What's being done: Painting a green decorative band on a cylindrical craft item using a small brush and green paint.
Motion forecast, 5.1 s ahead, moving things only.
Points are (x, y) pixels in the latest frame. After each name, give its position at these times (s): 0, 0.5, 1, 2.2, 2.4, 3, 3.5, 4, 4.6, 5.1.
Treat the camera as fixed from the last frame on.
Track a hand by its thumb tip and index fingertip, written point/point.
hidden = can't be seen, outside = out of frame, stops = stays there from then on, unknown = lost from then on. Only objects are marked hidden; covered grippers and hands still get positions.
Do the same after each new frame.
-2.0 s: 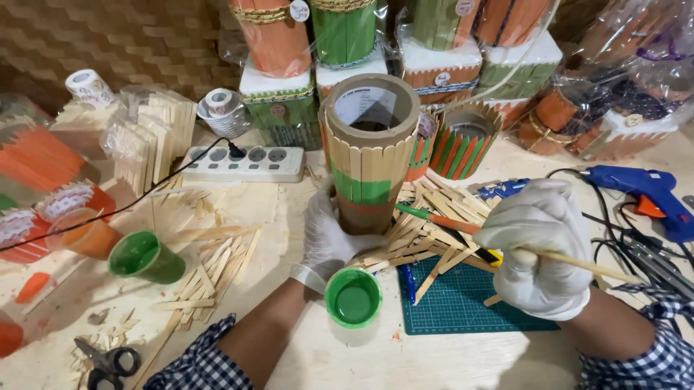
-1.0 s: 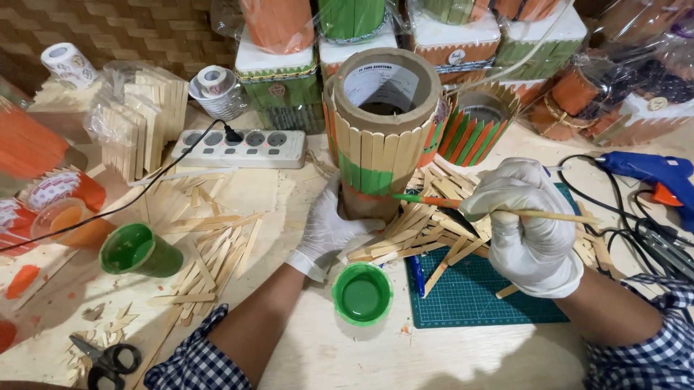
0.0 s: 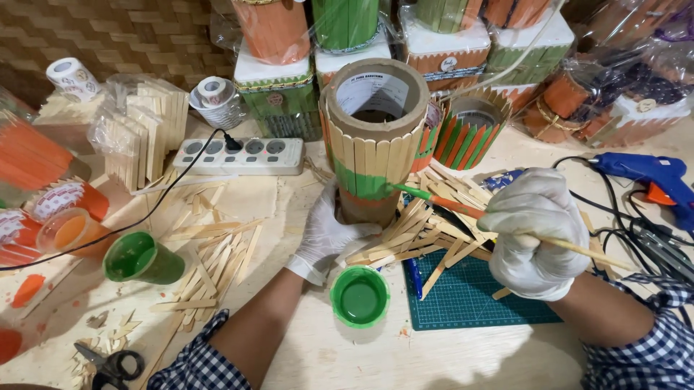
thin paintbrush with orange neck: (507, 225) (506, 233) (500, 237) (433, 274) (401, 276) (412, 269) (505, 241) (492, 214) (484, 221) (484, 230)
right hand: (523, 241)/(502, 222) (520, 251)/(486, 231) (512, 256)/(476, 231) (440, 276)/(421, 276) (407, 276)/(391, 276) (414, 267)/(401, 271) (521, 248)/(489, 245) (499, 218)/(479, 212) (491, 223)/(471, 222) (485, 234)/(468, 227)

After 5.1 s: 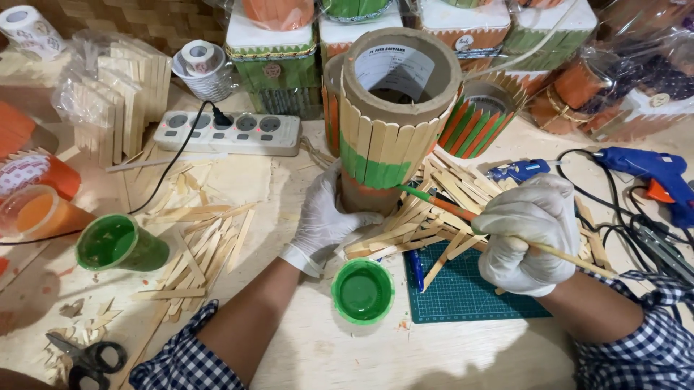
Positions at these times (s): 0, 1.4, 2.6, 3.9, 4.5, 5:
thin paintbrush with orange neck: (505, 229) (519, 251) (519, 242) (467, 268) (505, 263) (417, 272)
left hand: (384, 219)/(357, 157) (388, 221)/(366, 163) (385, 219)/(361, 161) (373, 206)/(359, 153) (388, 220)/(360, 158) (377, 218)/(364, 167)
right hand: (508, 234)/(487, 224) (545, 276)/(499, 241) (539, 262)/(503, 237) (483, 268)/(457, 268) (510, 278)/(489, 263) (410, 279)/(400, 276)

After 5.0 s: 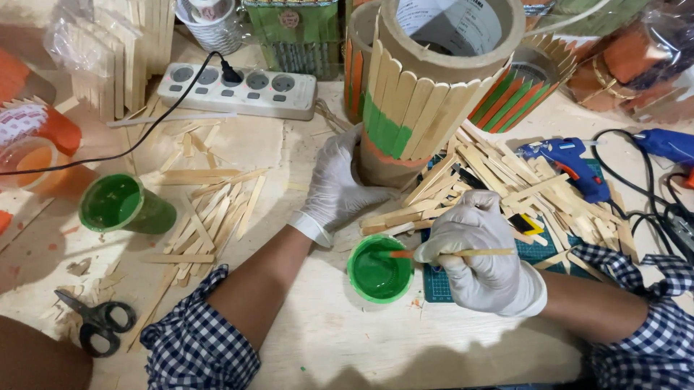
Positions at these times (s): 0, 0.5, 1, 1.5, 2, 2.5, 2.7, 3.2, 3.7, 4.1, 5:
thin paintbrush with orange neck: (442, 253) (456, 244) (500, 254) (542, 231) (527, 203) (510, 213) (535, 230) (513, 221) (511, 239) (500, 237) (504, 252)
left hand: (396, 192)/(386, 135) (394, 186)/(382, 137) (390, 178)/(373, 124) (401, 193)/(376, 125) (395, 194)/(375, 130) (399, 194)/(373, 126) (398, 193)/(372, 122) (402, 180)/(364, 124) (397, 193)/(371, 123) stops
right hand: (436, 260)/(423, 256) (453, 248)/(436, 244) (504, 257)/(475, 252) (562, 227)/(537, 227) (546, 223)/(509, 198) (532, 224)/(496, 212) (548, 228)/(509, 223) (523, 228)/(485, 217) (532, 242)/(483, 228) (513, 246)/(473, 232) (514, 241)/(470, 240)

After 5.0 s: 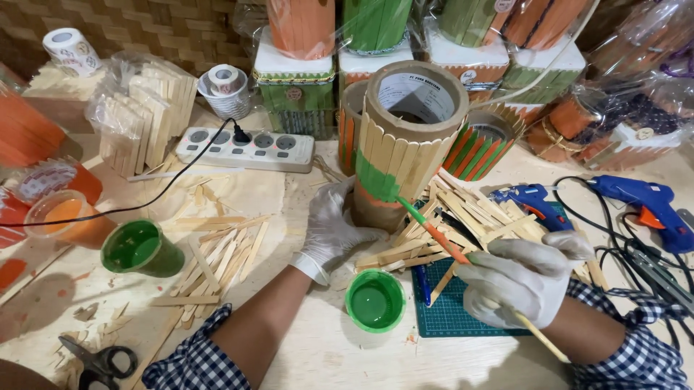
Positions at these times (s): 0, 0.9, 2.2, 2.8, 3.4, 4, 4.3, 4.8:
thin paintbrush with orange neck: (481, 276) (483, 271) (476, 274) (477, 285) (479, 276) (495, 291) (512, 309) (477, 312)
left hand: (388, 237)/(366, 176) (391, 235)/(368, 178) (385, 234)/(366, 176) (388, 234)/(376, 189) (388, 234)/(368, 176) (389, 232)/(367, 178) (397, 237)/(368, 174) (397, 237)/(381, 188)
right hand: (488, 266)/(452, 268) (484, 271)/(460, 265) (482, 278)/(463, 273) (478, 288)/(456, 279) (481, 282)/(457, 270) (492, 297)/(479, 289) (525, 332)/(495, 306) (488, 317)/(458, 312)

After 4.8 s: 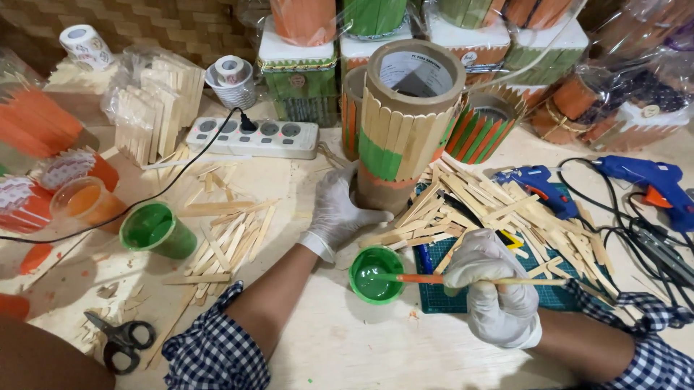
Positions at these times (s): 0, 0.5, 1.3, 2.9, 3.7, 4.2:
thin paintbrush with orange neck: (468, 280) (465, 277) (430, 274) (524, 215) (492, 231) (492, 237)
left hand: (395, 215)/(379, 168) (394, 216)/(377, 165) (394, 226)/(366, 162) stops
right hand: (479, 283)/(451, 281) (471, 282)/(451, 280) (424, 272)/(409, 275) (540, 214)/(509, 218) (500, 237)/(474, 232) (502, 262)/(478, 234)

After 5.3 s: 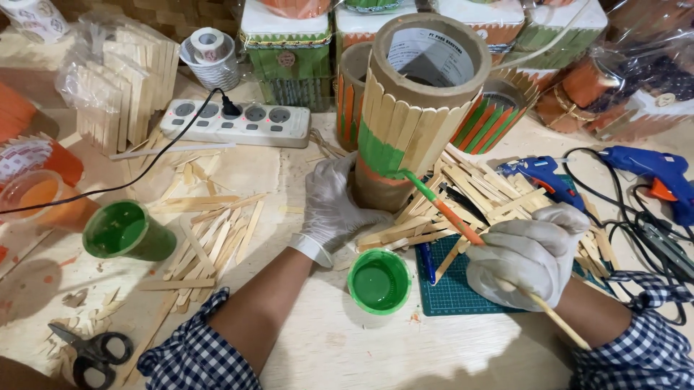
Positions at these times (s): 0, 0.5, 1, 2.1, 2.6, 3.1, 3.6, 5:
cardboard tube covered with wooden craft sticks: (408, 114) (404, 114) (378, 133) (391, 123) (406, 131) (409, 125) (410, 130) (411, 132)
thin paintbrush with orange neck: (492, 256) (501, 249) (568, 235) (592, 244) (569, 249) (553, 252) (551, 262) (543, 254)
left hand: (393, 218)/(370, 159) (391, 217)/(363, 146) (388, 224)/(356, 167) (400, 222)/(366, 174) (409, 225)/(384, 185) (410, 224)/(383, 176) (410, 228)/(388, 185) (407, 230)/(386, 186)
right hand: (502, 255)/(475, 230) (516, 274)/(481, 241) (610, 250)/(544, 224) (618, 267)/(572, 239) (598, 279)/(554, 247) (569, 275)/(534, 245) (583, 294)/(536, 258) (558, 281)/(520, 242)

